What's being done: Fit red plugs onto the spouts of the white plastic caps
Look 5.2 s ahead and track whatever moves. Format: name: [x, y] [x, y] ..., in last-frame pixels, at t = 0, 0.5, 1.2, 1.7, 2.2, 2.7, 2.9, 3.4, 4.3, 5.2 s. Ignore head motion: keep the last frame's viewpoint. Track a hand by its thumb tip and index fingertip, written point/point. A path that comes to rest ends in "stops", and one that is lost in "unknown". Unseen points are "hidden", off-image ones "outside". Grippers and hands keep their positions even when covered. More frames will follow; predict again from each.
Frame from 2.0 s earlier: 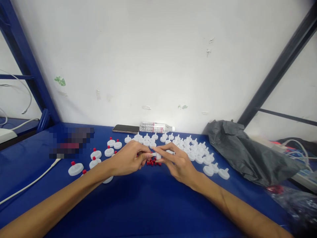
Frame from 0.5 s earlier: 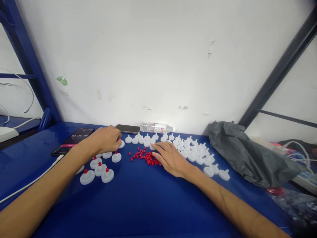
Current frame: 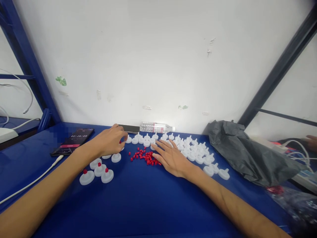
white plastic spout cap: [153, 146] [153, 146] [157, 150] [157, 150] [156, 151] [156, 149] [156, 149] [157, 153] [158, 149] [164, 146]
small red plug: hidden hidden hidden [108, 160] [108, 163] [117, 146] [125, 148] [149, 153] hidden hidden
left hand: [125, 142]/[125, 143] [132, 152]/[131, 152] [140, 141]/[140, 144] [117, 146]/[112, 150] [104, 163]/[107, 162] [117, 149]/[116, 152] [128, 147]/[129, 148] [146, 152]/[147, 153] [152, 155]/[157, 153] [129, 137]/[131, 135]
right hand: [155, 156]/[151, 146] [156, 157]/[151, 149] [158, 154]/[151, 153] [157, 155]/[151, 154] [157, 156]/[152, 155] [158, 154]/[153, 153] [158, 154]/[152, 152] [158, 158]/[155, 152] [155, 154]/[157, 143] [159, 148]/[158, 146]

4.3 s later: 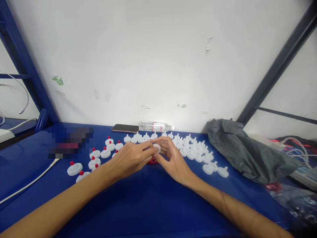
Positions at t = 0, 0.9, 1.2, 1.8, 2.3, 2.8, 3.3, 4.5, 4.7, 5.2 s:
white plastic spout cap: [157, 148] [162, 145] [161, 154] [158, 152] stops
white plastic spout cap: [127, 139] [127, 139] [127, 142] [152, 149] [157, 150] [157, 151] [155, 154] [158, 146] [158, 149] [169, 138]
small red plug: hidden hidden hidden hidden [131, 158] [133, 156] [142, 152] [152, 149] hidden hidden
left hand: [151, 154]/[156, 152] [128, 136]/[130, 134] [128, 137]/[128, 140] [149, 143]/[149, 145] [135, 155]/[129, 156] [129, 156]/[128, 159] [138, 154]/[141, 155] [150, 149]/[151, 149] [151, 153]/[154, 154] [134, 136]/[139, 132]
right hand: [154, 153]/[155, 142] [158, 147]/[157, 145] [157, 149]/[157, 150] [153, 156]/[152, 141] [156, 154]/[153, 144] [155, 155]/[152, 145] [154, 158]/[150, 148] [157, 154]/[154, 136] [155, 154]/[151, 140] [166, 139]/[165, 135]

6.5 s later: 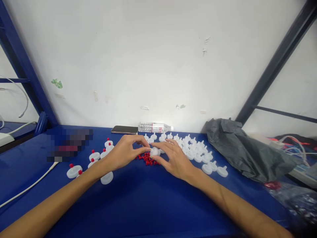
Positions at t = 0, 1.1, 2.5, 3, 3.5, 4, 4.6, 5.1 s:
white plastic spout cap: [155, 152] [156, 153] [156, 150] [163, 153] [168, 155] [166, 160] stops
white plastic spout cap: [145, 144] [145, 144] [145, 144] [145, 144] [145, 144] [145, 144] [145, 145] [160, 148]
left hand: [150, 146]/[149, 149] [142, 143]/[145, 145] [157, 158]/[157, 145] [148, 151]/[148, 146] [134, 148]/[140, 144] [135, 144]/[145, 140] [144, 140]/[143, 142] [149, 143]/[149, 146]
right hand: [153, 157]/[151, 145] [155, 156]/[152, 146] [153, 161]/[150, 154] [156, 159]/[155, 156] [165, 149]/[165, 152] [164, 148]/[164, 152] [162, 149]/[159, 149] [160, 152]/[156, 145]

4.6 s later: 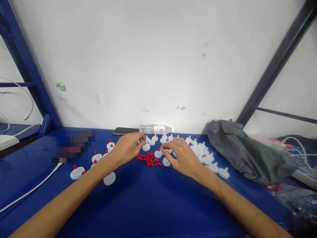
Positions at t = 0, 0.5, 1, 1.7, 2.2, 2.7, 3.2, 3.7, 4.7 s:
white plastic spout cap: [146, 147] [162, 150] [161, 153] [159, 154] [159, 154] [160, 151] [166, 146] [171, 151] hidden
white plastic spout cap: hidden hidden [141, 143] hidden hidden hidden hidden [142, 142] [159, 151]
small red plug: hidden hidden [137, 154] [152, 153] hidden hidden hidden hidden hidden
left hand: [146, 142]/[145, 144] [151, 145]/[150, 148] [134, 155]/[136, 155] [151, 153]/[151, 152] [152, 151]/[155, 152] [154, 154]/[160, 151] [142, 142]/[147, 140] [137, 146]/[143, 140] [155, 146]/[155, 146]
right hand: [163, 151]/[160, 151] [161, 154]/[158, 147] [160, 156]/[157, 149] [159, 158]/[155, 151] [158, 158]/[155, 151] [159, 156]/[157, 144] [162, 149]/[163, 141] [168, 143]/[168, 147] [158, 157]/[156, 145]

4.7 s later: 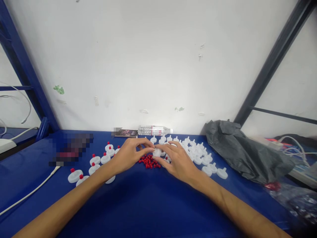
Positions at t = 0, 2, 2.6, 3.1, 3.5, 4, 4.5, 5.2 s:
white plastic spout cap: [157, 153] [157, 155] [159, 155] [155, 157] [152, 157] [163, 150] [173, 161] [177, 173]
small red plug: hidden [151, 155] hidden hidden hidden [164, 147] hidden hidden
left hand: [153, 147]/[154, 147] [147, 154]/[152, 154] [157, 153]/[158, 153] [161, 161]/[167, 156] [159, 162]/[162, 160] [147, 149]/[148, 147] [131, 146]/[136, 136] [128, 149]/[140, 138]
right hand: [156, 158]/[154, 147] [158, 159]/[153, 148] [159, 157]/[153, 148] [159, 160]/[153, 151] [157, 162]/[152, 155] [164, 149]/[162, 148] [171, 150]/[175, 157] [167, 155]/[173, 162]

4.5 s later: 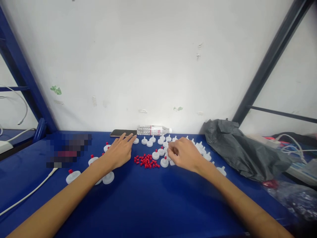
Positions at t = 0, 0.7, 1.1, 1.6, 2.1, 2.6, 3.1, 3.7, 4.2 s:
white plastic spout cap: [172, 161] [176, 172] stops
white plastic spout cap: [136, 141] [136, 141] [135, 146] [133, 149] [141, 150] [155, 153] [157, 151] [155, 154] [154, 156]
left hand: [130, 146]/[135, 136] [127, 149]/[139, 138] [134, 147]/[140, 140] [134, 149]/[137, 140] [139, 145]/[147, 133] [154, 158]/[164, 140] [160, 155]/[159, 131] [159, 161]/[160, 139] [156, 166]/[162, 151]
right hand: [170, 150]/[175, 157] [166, 155]/[172, 162] [160, 166]/[163, 166] [160, 166]/[161, 165] [159, 157]/[159, 156] [160, 156]/[160, 156] [160, 155]/[158, 153] [158, 159]/[155, 160] [157, 162]/[154, 161]

